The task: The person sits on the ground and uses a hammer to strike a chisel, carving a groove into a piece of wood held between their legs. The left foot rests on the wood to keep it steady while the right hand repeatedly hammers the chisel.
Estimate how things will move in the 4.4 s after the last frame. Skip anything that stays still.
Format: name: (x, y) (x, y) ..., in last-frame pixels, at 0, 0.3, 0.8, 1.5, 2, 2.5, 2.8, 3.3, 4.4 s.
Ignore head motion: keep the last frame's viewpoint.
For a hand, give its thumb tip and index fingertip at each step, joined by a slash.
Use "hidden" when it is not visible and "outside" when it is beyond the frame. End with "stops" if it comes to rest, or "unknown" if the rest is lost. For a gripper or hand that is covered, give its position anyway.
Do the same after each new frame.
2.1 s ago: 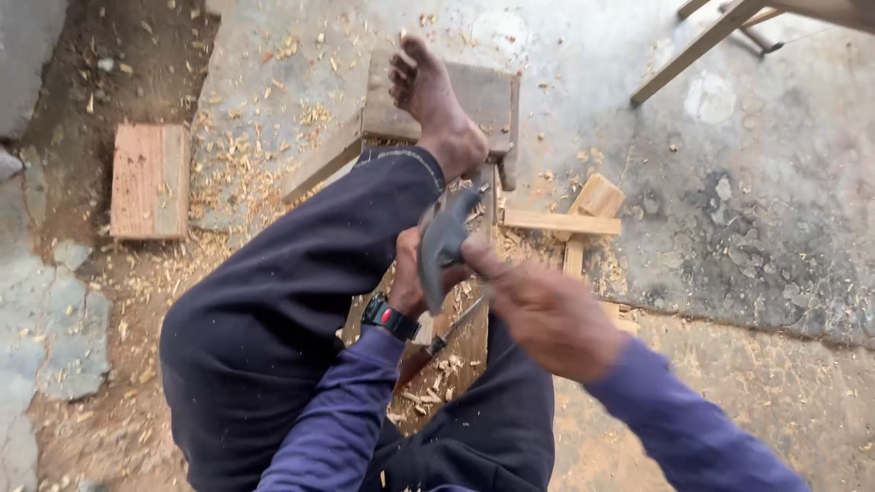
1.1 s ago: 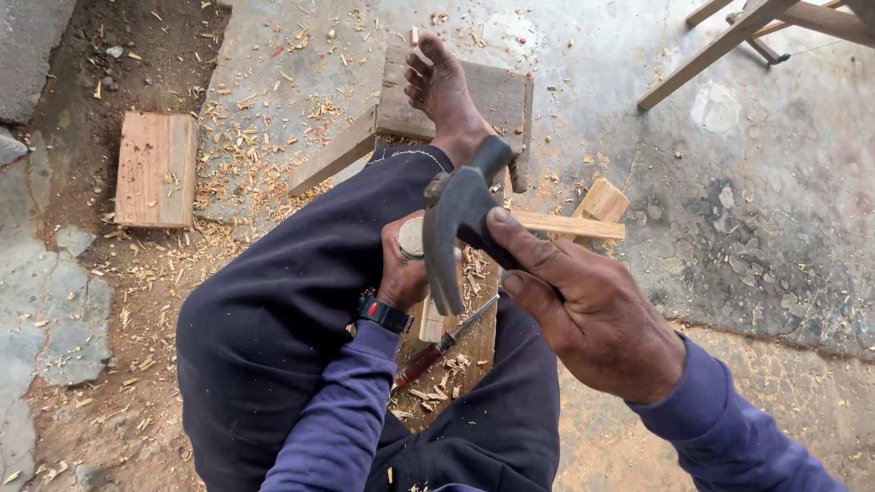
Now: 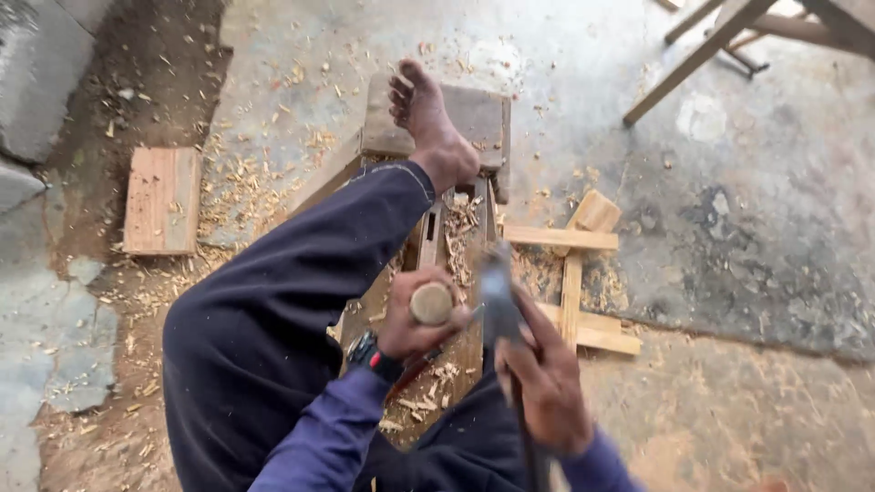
claw hammer with dark handle: (510, 348) (540, 409) (506, 405) (518, 410) (515, 410) (514, 409) (534, 371) (542, 307) (519, 331)
wide chisel with thick wooden handle: (432, 306) (416, 210) (453, 229) (469, 249) (470, 253) (473, 276) (473, 263) (460, 273) (457, 265)
left hand: (463, 302)/(452, 294) (445, 216)/(423, 195) (489, 230)/(473, 215) (505, 265)/(489, 239) (505, 266)/(489, 243) (509, 288)/(496, 267) (500, 276)/(493, 251) (490, 294)/(491, 256) (481, 278)/(476, 258)
right hand: (509, 341)/(510, 291) (512, 423)/(519, 389) (457, 450)/(473, 440) (465, 446)/(483, 439) (465, 446)/(483, 439) (468, 444)/(484, 439) (537, 391)/(515, 399) (539, 342)/(527, 355) (524, 358)/(515, 380)

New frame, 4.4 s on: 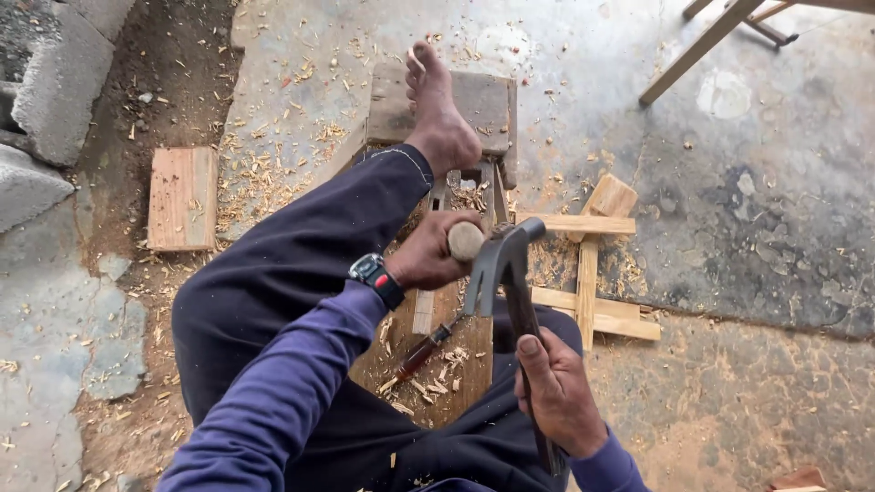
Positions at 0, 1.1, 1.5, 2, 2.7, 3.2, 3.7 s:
claw hammer with dark handle: (522, 312) (487, 290) (548, 306) (543, 309) (535, 309) (521, 288) (543, 267)
left hand: (484, 258)/(478, 238) (464, 275)/(460, 252) (495, 255)/(482, 235) (492, 262)/(479, 242) (487, 268)/(483, 242) (485, 270)/(489, 232) (475, 266)/(475, 239)
right hand: (526, 338)/(519, 361) (492, 320)/(500, 331) (554, 334)/(539, 351) (551, 342)/(538, 361) (544, 339)/(534, 360) (529, 318)/(527, 335) (538, 306)/(525, 317)

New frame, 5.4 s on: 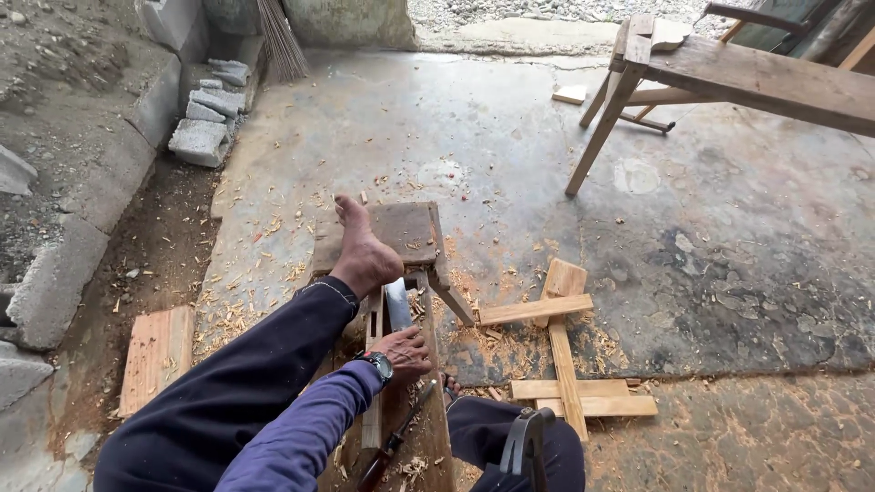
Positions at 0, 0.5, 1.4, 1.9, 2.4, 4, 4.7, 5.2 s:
claw hammer with dark handle: hidden (539, 438) hidden hidden outside outside outside outside
narrow chisel with red-brown handle: (394, 441) (396, 435) (421, 408) (408, 442) (397, 452) (388, 469) (390, 460) (391, 457)
left hand: (365, 192)/(339, 212) (331, 189)/(333, 208) (320, 188)/(341, 204) (320, 195)/(344, 205) (330, 193)/(342, 208) (352, 201)/(347, 212) (337, 200)/(344, 211) (340, 198)/(344, 211)

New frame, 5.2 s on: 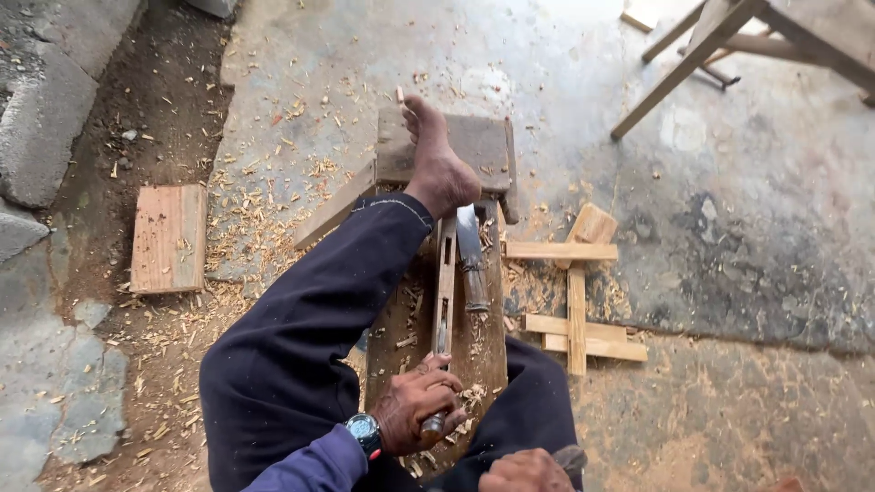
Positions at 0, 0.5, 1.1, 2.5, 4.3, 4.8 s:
claw hammer with dark handle: (554, 465) (478, 449) (495, 442) (516, 468) hidden hidden
narrow chisel with red-brown handle: (437, 379) (439, 363) (448, 296) (437, 361) (456, 350) (458, 351)
left hand: (426, 98)/(409, 114) (414, 100)/(408, 122) (478, 306)/(465, 301) (465, 135)/(419, 86) (413, 83)/(407, 109) (409, 84)/(406, 111)
right hand: outside/(502, 478) (473, 471)/(508, 454) (492, 462)/(522, 455) (488, 477)/(518, 448) unknown

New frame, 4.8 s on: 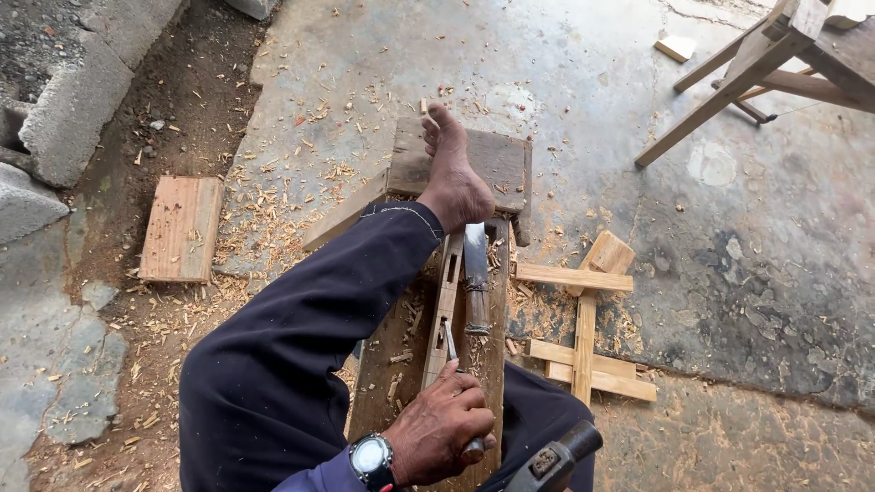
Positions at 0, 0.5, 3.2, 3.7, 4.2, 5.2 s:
narrow chisel with red-brown handle: (458, 379) (448, 375) (455, 265) (453, 267) (469, 313) (463, 243)
left hand: (431, 104)/(427, 129) (431, 105)/(428, 129) (498, 258)/(471, 269) (495, 254)/(474, 267) (503, 324)/(481, 312) (499, 229)/(484, 246)

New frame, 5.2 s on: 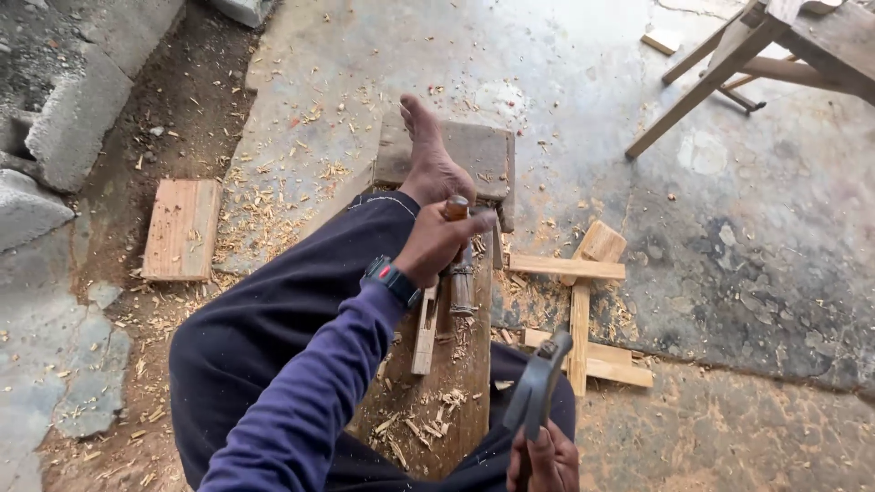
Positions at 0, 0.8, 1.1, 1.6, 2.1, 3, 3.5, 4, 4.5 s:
claw hammer with dark handle: (530, 417) (530, 324) (517, 269) (503, 242) (568, 186) (526, 292) (523, 234) (500, 255) (523, 226)
narrow chisel with red-brown handle: (450, 225) (444, 236) (453, 242) (447, 252) (452, 238) (450, 248) (452, 244) (447, 254) (450, 255)
left hand: (484, 211)/(470, 227) (476, 226)/(461, 233) (479, 233)/(468, 234) (466, 230)/(461, 224) (475, 240)/(462, 242) (477, 244)/(462, 251) (476, 242)/(465, 238) (471, 239)/(464, 236) (470, 251)/(462, 251)
right hand: (540, 426)/(519, 438) (512, 341)/(518, 344) (498, 284)/(514, 288) (488, 253)/(511, 259) (538, 215)/(537, 227) (516, 310)/(521, 262) (502, 252)/(502, 204) (507, 243)/(495, 211) (500, 227)/(487, 183)

